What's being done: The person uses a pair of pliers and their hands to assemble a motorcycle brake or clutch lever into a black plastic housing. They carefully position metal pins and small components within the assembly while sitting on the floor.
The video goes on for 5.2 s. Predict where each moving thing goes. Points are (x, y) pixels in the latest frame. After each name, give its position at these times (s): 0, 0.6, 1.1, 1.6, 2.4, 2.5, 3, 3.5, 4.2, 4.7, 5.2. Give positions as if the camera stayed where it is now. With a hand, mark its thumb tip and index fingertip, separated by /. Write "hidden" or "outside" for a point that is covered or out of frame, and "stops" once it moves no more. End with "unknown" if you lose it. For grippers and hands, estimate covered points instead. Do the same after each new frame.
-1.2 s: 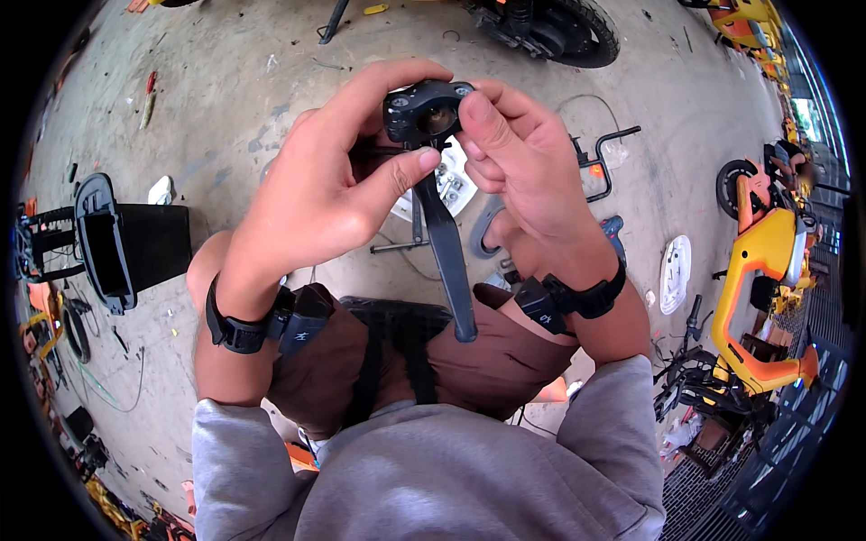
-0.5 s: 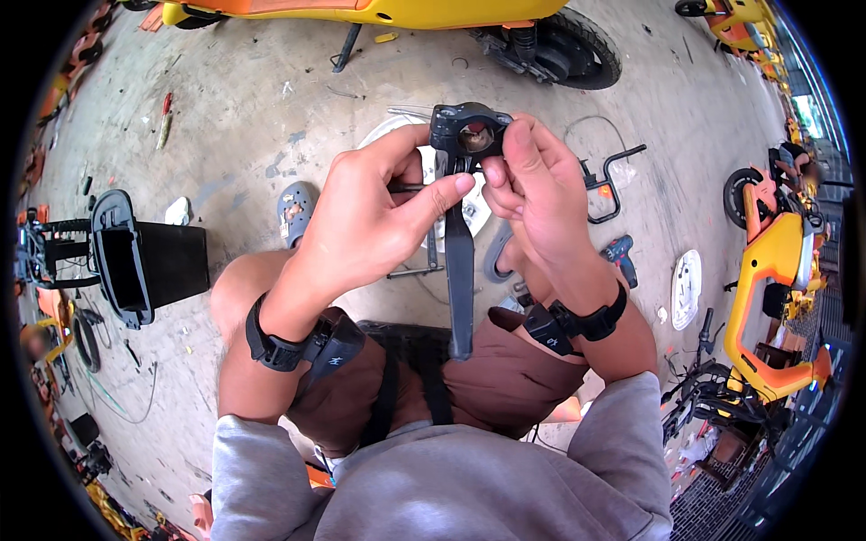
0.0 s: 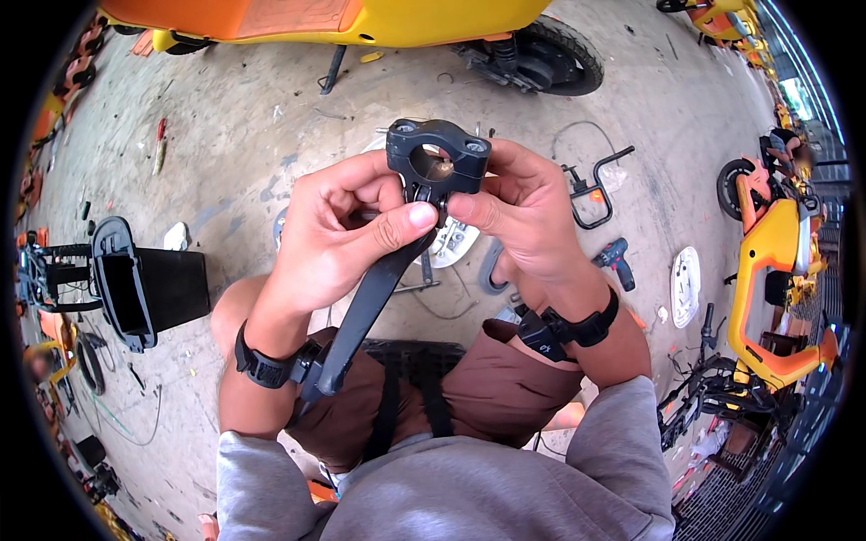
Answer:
black lever housing with clamp: (437, 160) (454, 166) (473, 158) (469, 168) (449, 179) (451, 178) (453, 176) (446, 171) (443, 173) (445, 171) (452, 171)
black brake lever: (371, 298) (400, 295) (455, 282) (451, 284) (433, 286) (436, 285) (437, 285) (430, 289) (422, 290) (425, 283) (443, 290)
thin metal hand tool: (365, 215) (377, 215) (382, 220) (381, 219) (379, 217) (379, 217) (378, 216) (410, 198) (412, 198) (414, 194) (380, 208)
left hand: (433, 213)/(435, 168) (440, 220)/(433, 172) (433, 216)/(427, 177) (426, 211)/(424, 188) (413, 202)/(398, 215) (413, 205)/(397, 217) (409, 208)/(402, 209) (392, 193)/(395, 216) (396, 181)/(399, 217) (399, 185)/(405, 203) (422, 207)/(416, 202)
right hand: (449, 205)/(441, 149) (471, 205)/(452, 157) (507, 159)/(478, 148) (492, 171)/(471, 157) (463, 192)/(452, 176) (464, 190)/(453, 176) (466, 185)/(454, 173) (467, 177)/(449, 163) (461, 181)/(448, 167) (462, 181)/(447, 166) (470, 164)/(452, 170)

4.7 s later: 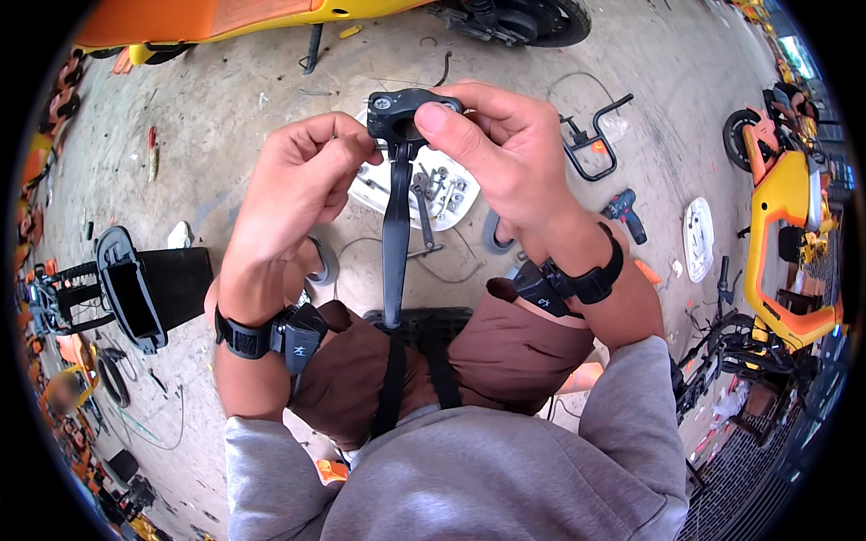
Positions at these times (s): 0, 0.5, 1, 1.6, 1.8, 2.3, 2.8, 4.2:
black lever housing with clamp: (403, 115) (413, 115) (406, 118) (424, 111) (422, 111) (428, 108) (444, 102) (457, 70)
black brake lever: (396, 235) (418, 242) (398, 249) (429, 245) (426, 247) (439, 245) (480, 234) (406, 154)
thin metal hand tool: (380, 146) (346, 165) (381, 159) (400, 153) (396, 152) (401, 151) (393, 150) hidden
left hand: (363, 139)/(372, 156) (389, 157)/(384, 155) (371, 135)/(368, 184) (392, 132)/(393, 177) (383, 137)/(384, 184) (388, 141)/(387, 174) (375, 131)/(382, 170) (410, 192)/(412, 224)
right hand: (420, 121)/(408, 111) (427, 103)/(415, 115) (418, 107)/(414, 119) (444, 93)/(424, 110) (446, 92)/(424, 112) (455, 86)/(427, 110) (475, 66)/(442, 102) (517, 45)/(468, 64)

